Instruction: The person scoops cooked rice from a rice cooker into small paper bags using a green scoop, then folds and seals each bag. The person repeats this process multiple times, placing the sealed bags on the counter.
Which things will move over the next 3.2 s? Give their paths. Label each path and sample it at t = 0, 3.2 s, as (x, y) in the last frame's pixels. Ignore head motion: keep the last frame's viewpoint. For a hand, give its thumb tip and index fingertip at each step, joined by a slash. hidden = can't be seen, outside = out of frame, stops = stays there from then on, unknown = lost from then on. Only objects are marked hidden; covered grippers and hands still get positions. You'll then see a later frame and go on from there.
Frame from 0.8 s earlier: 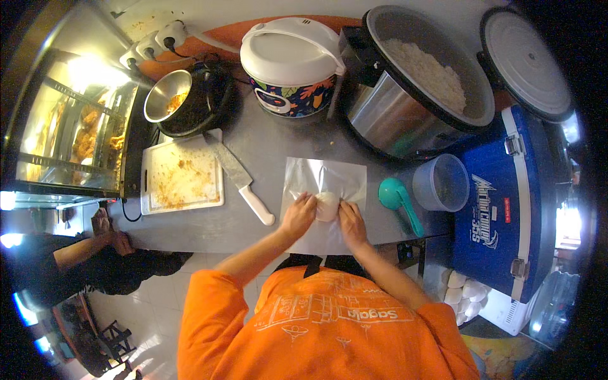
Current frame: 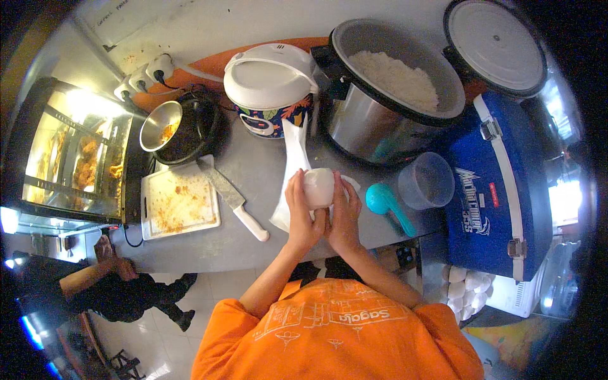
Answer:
paper-wrapped rice ball: (319, 187) (456, 287)
left hand: (321, 206)/(300, 174) (452, 290)/(462, 281)
right hand: (322, 210)/(340, 178) (462, 281)/(459, 286)

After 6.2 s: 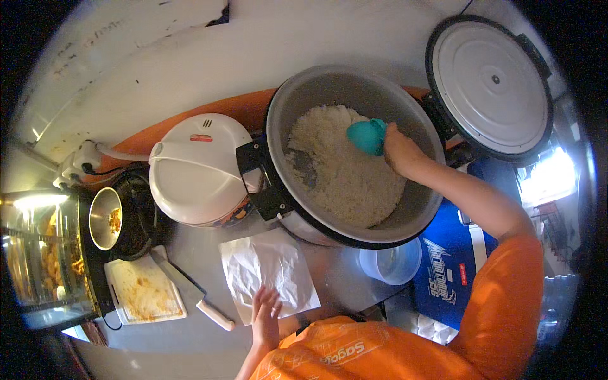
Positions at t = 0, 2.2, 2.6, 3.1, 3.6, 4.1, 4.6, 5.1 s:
green plastic rice scoop: (368, 136) (396, 223) (285, 289) (338, 265) (354, 291) stops
white wrapping paper sheet: (269, 275) (269, 275) (269, 275) (269, 275) (270, 288) (272, 280) (274, 277) (275, 276)
molded ball of rice: hidden (378, 173) (308, 252) (274, 286) (274, 286) (274, 286) (274, 286) hidden
left hand: (268, 300)/(262, 285) (283, 303)/(273, 288) (304, 319)/(293, 305) (260, 331)/(262, 319) (262, 311)/(253, 305) (239, 290)/(243, 288) (234, 283)/(222, 273) (297, 306)/(289, 282)
right hand: (386, 148)/(392, 136) (406, 198)/(388, 215) (287, 293)/(296, 276) (339, 262)/(348, 263) (305, 309)/(300, 292) (312, 283)/(310, 277) (313, 268)/(320, 257) (282, 255)/(280, 240)

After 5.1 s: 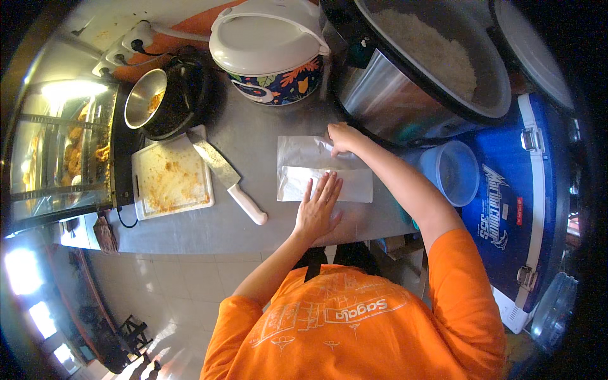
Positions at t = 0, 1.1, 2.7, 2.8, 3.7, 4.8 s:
white wrapping paper sheet: (323, 174) (326, 185) (438, 297) (442, 299) hidden hidden
molded ball of rice: hidden (327, 185) (438, 298) (441, 299) hidden hidden
left hand: (341, 212)/(339, 179) (306, 199)/(310, 192) (412, 305)/(431, 274) (410, 306)/(427, 278) (265, 311)/(257, 306) (253, 269)/(254, 272)
right hand: (333, 157)/(333, 140) (348, 207)/(347, 197) (442, 301)/(439, 286) (450, 305)/(446, 298) (305, 288)/(307, 278) (196, 179)/(195, 175)

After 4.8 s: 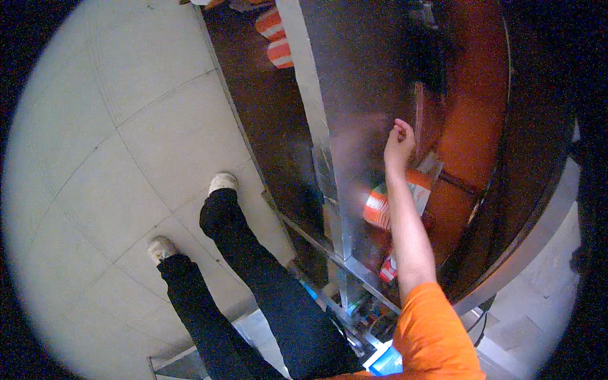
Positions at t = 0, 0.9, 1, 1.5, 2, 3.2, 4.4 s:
stack of white wrapping papers: (430, 169) (430, 169) (430, 169) (436, 191) (433, 177) outside outside
clear plastic sleeve: (430, 169) (430, 169) (430, 169) (436, 190) (433, 177) outside outside
left hand: (177, 247)/(162, 242) (179, 235)/(166, 230) (179, 236)/(167, 231) (172, 293)/(161, 288) (185, 314)/(177, 311) outside outside
right hand: (393, 125)/(395, 119) (433, 192)/(428, 189) (433, 195)/(428, 193) (421, 206)/(416, 199) (435, 188)/(428, 183) outside outside

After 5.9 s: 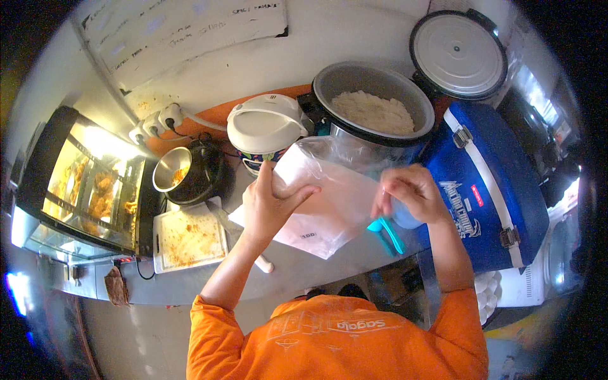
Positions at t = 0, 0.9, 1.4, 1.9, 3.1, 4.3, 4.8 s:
green plastic rice scoop: (380, 226) (380, 226) (380, 226) (380, 226) (377, 216) (344, 119) (362, 135)
stack of white wrapping papers: (309, 201) (325, 183) (455, 160) (376, 200) (315, 236) stops
clear plastic sleeve: (328, 190) (352, 174) (297, 217) (313, 280) (313, 280) hidden hidden
left hand: (318, 192)/(284, 165) (284, 207)/(295, 210) (269, 243)/(262, 244) (319, 232)/(297, 217) (297, 271)/(281, 272) (356, 195)/(320, 164) (354, 202)/(323, 169)
right hand: (387, 183)/(374, 185) (380, 148)/(374, 149) (482, 121)/(465, 123) (434, 168)/(422, 158) (384, 238)/(394, 223) (361, 129)/(359, 126) (381, 150)/(383, 149)

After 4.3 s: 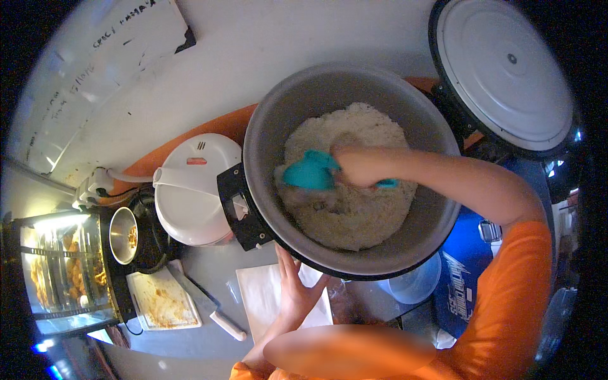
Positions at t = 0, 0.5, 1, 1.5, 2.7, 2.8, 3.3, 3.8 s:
green plastic rice scoop: (312, 172) (345, 179) (319, 231) (306, 139) (360, 285) stops
molded ball of rice: hidden hidden hidden (292, 146) (284, 299) stops
left hand: (328, 275)/(278, 243) (327, 280)/(283, 249) (323, 279)/(284, 250) (323, 263)/(277, 239) (290, 337)/(291, 325) (280, 336)/(283, 328) (278, 335)/(278, 331) (279, 341)/(280, 335)
right hand: (340, 180)/(338, 170) (369, 198)/(372, 195) (341, 243)/(356, 252) (335, 179)/(343, 189) (362, 307)/(376, 296) (324, 324)/(327, 310) (306, 327)/(302, 320) (303, 326)/(300, 318)

